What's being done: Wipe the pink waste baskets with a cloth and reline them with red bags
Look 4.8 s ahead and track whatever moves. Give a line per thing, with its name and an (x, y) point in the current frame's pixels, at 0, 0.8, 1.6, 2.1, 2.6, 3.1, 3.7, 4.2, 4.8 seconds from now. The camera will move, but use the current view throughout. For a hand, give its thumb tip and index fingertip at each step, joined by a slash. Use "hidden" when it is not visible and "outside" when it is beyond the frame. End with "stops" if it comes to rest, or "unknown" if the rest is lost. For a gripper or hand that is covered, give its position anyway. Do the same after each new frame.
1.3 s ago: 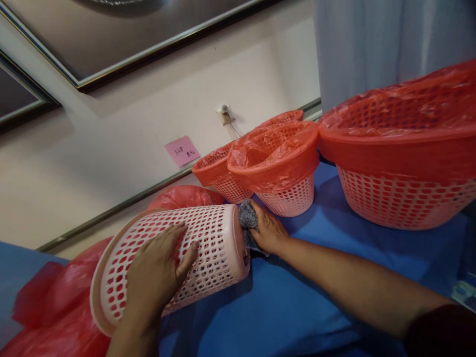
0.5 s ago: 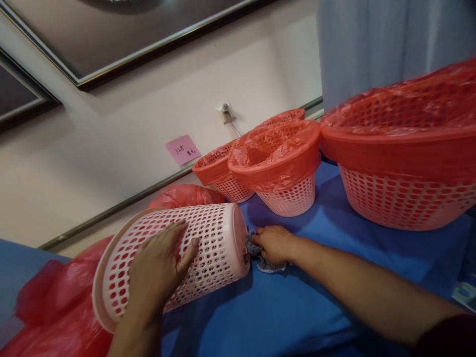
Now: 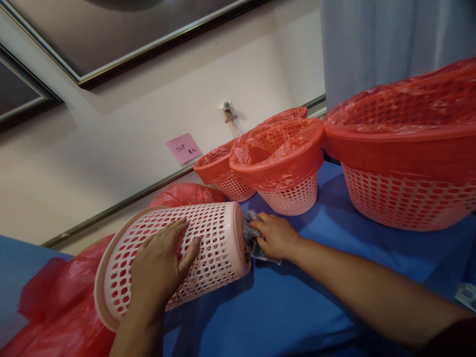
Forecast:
gray cleaning cloth: (253, 234) (262, 263) (263, 253) (267, 243) (260, 240) (259, 239) (251, 219) (249, 211) (248, 236)
right hand: (259, 238)/(251, 229) (262, 261)/(248, 258) (263, 246)/(251, 239) (265, 238)/(256, 229) (260, 236)/(254, 224) (259, 235)/(257, 223) (255, 227)/(252, 206) (255, 221)/(246, 203) (255, 243)/(240, 229)

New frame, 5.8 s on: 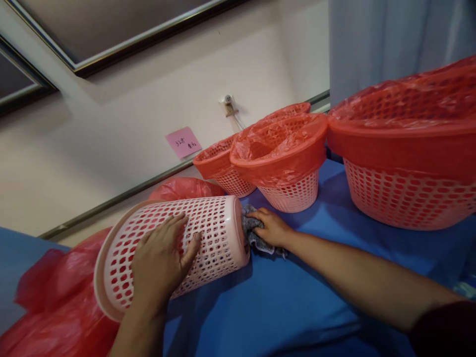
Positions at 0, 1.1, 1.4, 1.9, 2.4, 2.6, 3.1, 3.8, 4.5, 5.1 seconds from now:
gray cleaning cloth: (255, 231) (248, 217) (254, 227) (254, 225) (253, 223) (247, 213) (249, 214) (263, 223) (260, 253) (256, 245)
right hand: (255, 228)/(246, 216) (253, 225)/(244, 204) (257, 230)/(245, 216) (258, 227)/(244, 214) (259, 227)/(245, 214) (253, 222)/(242, 201) (254, 221)/(246, 200) (266, 225)/(249, 214) (264, 253)/(253, 249) (258, 247)/(252, 244)

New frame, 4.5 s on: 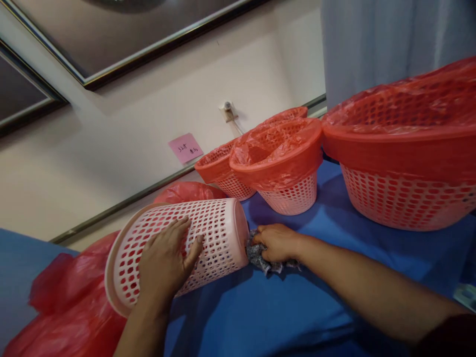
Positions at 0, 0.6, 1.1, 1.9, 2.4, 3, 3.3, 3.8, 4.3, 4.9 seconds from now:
gray cleaning cloth: (261, 255) (257, 247) (252, 228) (250, 220) (250, 220) (247, 220) (253, 237) (257, 253) (255, 241) (250, 219)
right hand: (264, 254)/(254, 251) (259, 249)/(253, 246) (258, 241)/(247, 223) (257, 228)/(247, 210) (256, 232)/(245, 214) (255, 235)/(241, 216) (261, 241)/(250, 232) (267, 255)/(257, 245) (261, 245)/(254, 240) (255, 228)/(247, 210)

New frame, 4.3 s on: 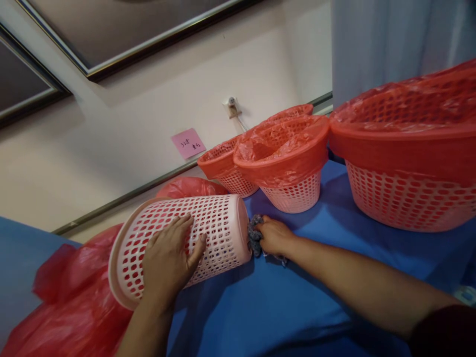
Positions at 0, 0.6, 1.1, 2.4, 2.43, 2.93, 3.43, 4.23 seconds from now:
pink perforated waste basket: (181, 244) (180, 245) (181, 245) (180, 244) (180, 244) (180, 254) (195, 246) (214, 236)
gray cleaning cloth: (256, 237) (252, 216) (251, 212) (252, 208) (252, 210) (260, 235) (264, 240) (259, 217)
left hand: (204, 235)/(193, 218) (204, 235)/(193, 218) (204, 235)/(193, 218) (204, 236)/(194, 219) (204, 236)/(194, 219) (130, 241)/(114, 238) unknown
right hand: (262, 242)/(255, 236) (256, 224)/(248, 206) (256, 223)/(245, 206) (255, 222)/(248, 206) (256, 224)/(248, 210) (264, 236)/(254, 225) (264, 237)/(255, 225) (265, 229)/(256, 215)

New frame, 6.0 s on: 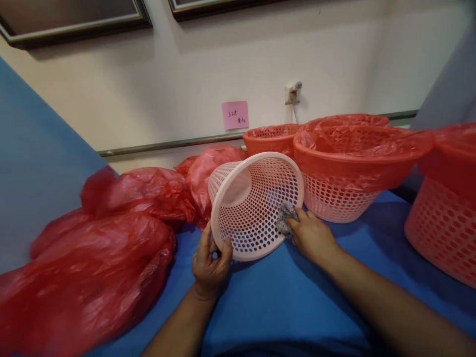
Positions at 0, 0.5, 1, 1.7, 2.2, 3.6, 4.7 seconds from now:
gray cleaning cloth: (287, 220) (272, 236) (268, 243) (284, 225) (265, 249) (280, 227) (263, 243)
left hand: (227, 240)/(210, 222) (241, 248)/(221, 224) (251, 251)/(233, 221) (223, 240)/(211, 225) (245, 247)/(229, 219) (228, 237)/(206, 217) (247, 245)/(233, 218)
right hand: (294, 233)/(284, 228) (283, 247)/(268, 237) (274, 253)/(259, 239) (293, 236)/(280, 226) (271, 258)/(258, 244) (288, 238)/(275, 227) (271, 256)/(256, 239)

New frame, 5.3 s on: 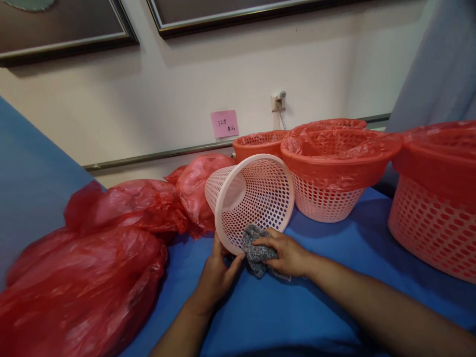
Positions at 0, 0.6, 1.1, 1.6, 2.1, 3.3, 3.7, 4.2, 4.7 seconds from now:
gray cleaning cloth: (258, 249) (264, 242) (276, 225) (281, 223) (260, 249) (267, 237) (274, 225) (261, 246) (274, 225)
left hand: (243, 254)/(226, 225) (245, 257)/(227, 226) (237, 251)/(222, 225) (225, 247)/(207, 229) (243, 253)/(225, 223) (227, 247)/(209, 227) (241, 255)/(228, 225) (235, 249)/(221, 226) (229, 249)/(216, 227)
right hand: (266, 262)/(251, 245) (271, 253)/(258, 239) (286, 236)/(274, 225) (288, 231)/(277, 224) (268, 260)/(254, 243) (279, 245)/(262, 235) (282, 239)/(269, 225) (270, 257)/(254, 242) (284, 236)/(272, 222)

